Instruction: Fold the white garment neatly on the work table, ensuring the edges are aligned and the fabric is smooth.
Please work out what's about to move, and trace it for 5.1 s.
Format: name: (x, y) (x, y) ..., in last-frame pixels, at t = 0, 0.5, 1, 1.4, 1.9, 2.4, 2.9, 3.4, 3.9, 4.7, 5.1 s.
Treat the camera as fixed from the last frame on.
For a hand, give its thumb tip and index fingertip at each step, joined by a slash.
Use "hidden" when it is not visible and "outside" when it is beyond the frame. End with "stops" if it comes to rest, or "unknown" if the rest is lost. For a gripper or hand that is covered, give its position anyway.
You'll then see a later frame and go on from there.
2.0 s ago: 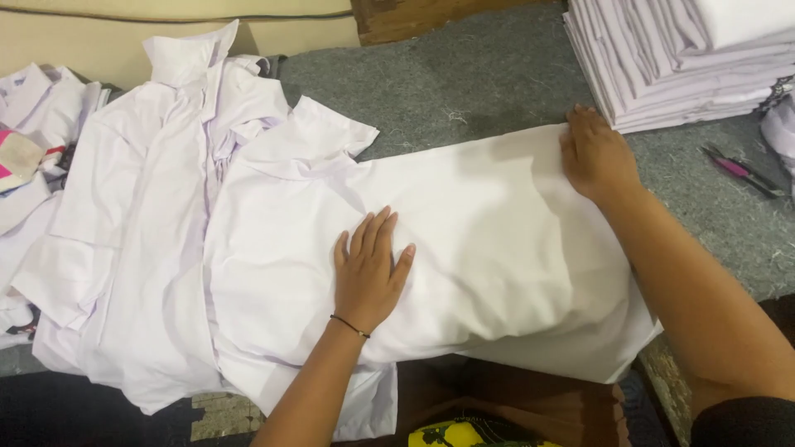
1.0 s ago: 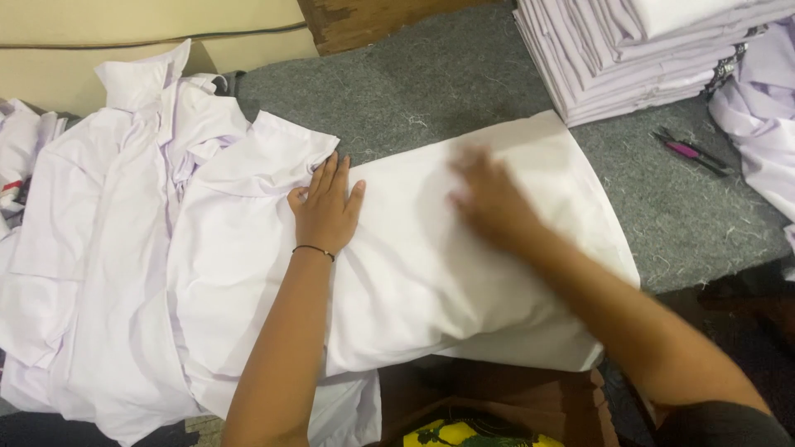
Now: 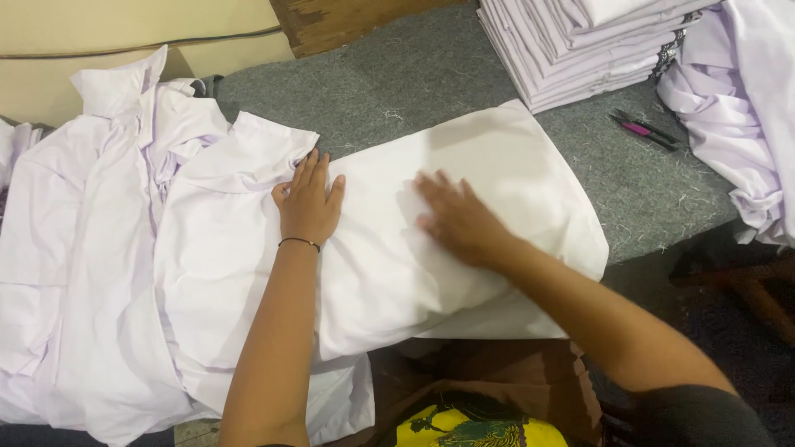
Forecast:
white short-sleeved shirt: (373, 246) (373, 246) (372, 243) (375, 242) (376, 243) (376, 244) (377, 246) (383, 249) (392, 253) (400, 244) (394, 244)
left hand: (341, 176)/(326, 159) (341, 176)/(328, 161) (344, 177)/(329, 160) (344, 174)/(330, 159) (343, 176)/(331, 159) (342, 175)/(330, 159) (343, 175)/(330, 158) (338, 181)/(330, 161) (323, 237)/(297, 203) (297, 245)/(266, 221) (357, 232)/(304, 213)
right hand: (420, 222)/(416, 187) (582, 145)/(600, 120) (517, 191)/(513, 158) (535, 168)/(542, 131) (540, 140)/(558, 113) (463, 149)/(470, 120) (517, 129)/(525, 107) (520, 162)/(527, 129) (563, 182)/(570, 150) (574, 173)/(576, 146) (573, 177)/(576, 148)

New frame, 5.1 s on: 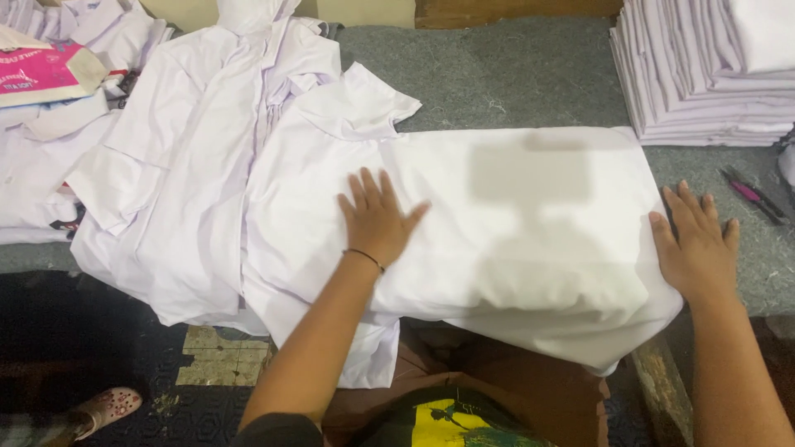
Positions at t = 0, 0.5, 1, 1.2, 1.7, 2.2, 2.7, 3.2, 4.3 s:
left hand: (425, 204)/(379, 173) (490, 275)/(489, 218) (542, 357)/(573, 328) (489, 273)/(487, 221) (578, 424)/(616, 384) (589, 404)/(609, 379) (586, 366)/(596, 269) (565, 313)/(553, 232) (572, 310)/(585, 265)

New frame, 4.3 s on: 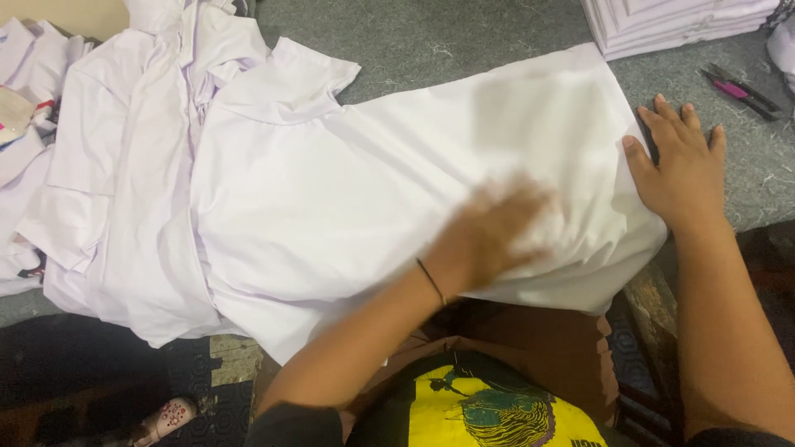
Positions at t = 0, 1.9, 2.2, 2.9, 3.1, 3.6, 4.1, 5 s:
white short-sleeved shirt: (422, 194) (408, 202) (419, 196) (408, 197) (419, 191) (433, 183) (437, 141) (422, 159)
left hand: (546, 254)/(552, 203) (299, 248)/(265, 206) (255, 257)/(220, 220) (178, 250)/(172, 231) (208, 184)/(190, 156) (227, 99)/(221, 104) (165, 31)/(154, 20) (249, 284)/(226, 274)

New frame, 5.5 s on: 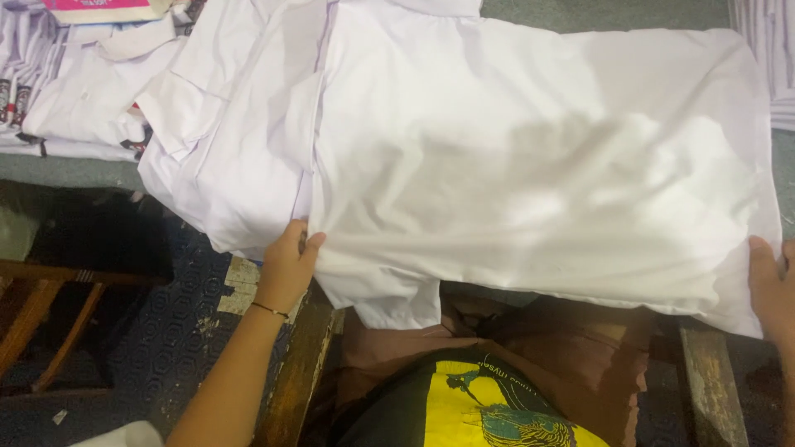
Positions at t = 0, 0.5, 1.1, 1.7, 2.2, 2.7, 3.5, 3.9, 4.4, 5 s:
white short-sleeved shirt: (534, 168) (534, 168) (535, 165) (537, 165) (541, 165) (540, 166) (541, 174) (554, 171) (560, 171) (549, 173)
left hand: (321, 235)/(313, 237) (405, 230)/(389, 179) (436, 248)/(424, 191) (465, 284)/(455, 218) (477, 289)/(484, 240) (503, 319)/(524, 301) (457, 222)/(456, 181) (459, 221)/(459, 182) stops
right hand: (757, 238)/(761, 267) (757, 249)/(785, 243) (756, 251)/(785, 242) (757, 252)/(781, 244) (761, 254)/(790, 246) (771, 255)/(792, 255) outside (789, 232)/(757, 245) outside (792, 184)/(787, 192)

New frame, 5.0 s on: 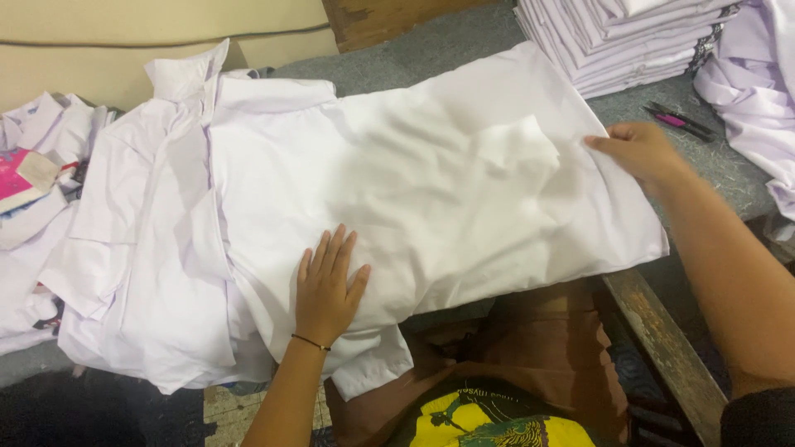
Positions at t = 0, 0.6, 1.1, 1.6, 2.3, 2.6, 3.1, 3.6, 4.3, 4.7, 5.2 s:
white short-sleeved shirt: (420, 199) (423, 202) (419, 202) (419, 202) (414, 201) (416, 198) (416, 199) (406, 198) stops
left hand: (365, 269)/(355, 236) (365, 271)/(355, 238) (367, 269)/(354, 238) (367, 269)/(354, 238) (363, 268)/(353, 236) (364, 267)/(354, 235) (363, 268)/(354, 235) (411, 248)/(406, 215) unknown
right hand: (590, 141)/(592, 147) (606, 147)/(603, 132) (470, 219)/(469, 185) (494, 228)/(493, 191) (630, 212)/(664, 219) (636, 219)/(661, 226) (647, 225)/(673, 233) (484, 239)/(473, 221) (543, 189)/(553, 155) (603, 157)/(629, 124) (423, 231)/(420, 197)

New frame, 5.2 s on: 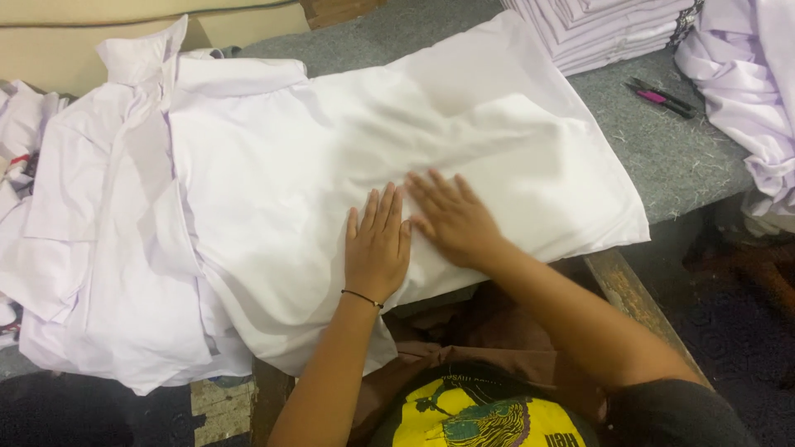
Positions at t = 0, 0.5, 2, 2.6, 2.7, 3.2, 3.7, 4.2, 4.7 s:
white short-sleeved shirt: (395, 184) (394, 182) (397, 181) (403, 186) (404, 186) (405, 183) (380, 166) (372, 158) (370, 150)
left hand: (405, 223)/(400, 192) (416, 224)/(399, 192) (408, 220)/(397, 189) (207, 227)/(185, 214) (204, 220)/(183, 212) (186, 180)/(172, 173) (143, 177)/(133, 146) (343, 199)/(339, 168) (348, 199)/(340, 182)
right hand: (414, 218)/(410, 182) (580, 141)/(590, 112) (587, 145)/(603, 124) (571, 130)/(587, 137) (573, 126)/(586, 135) (583, 96)/(593, 114) (566, 82)/(582, 92) (375, 229)/(365, 194) (463, 207)/(463, 168)

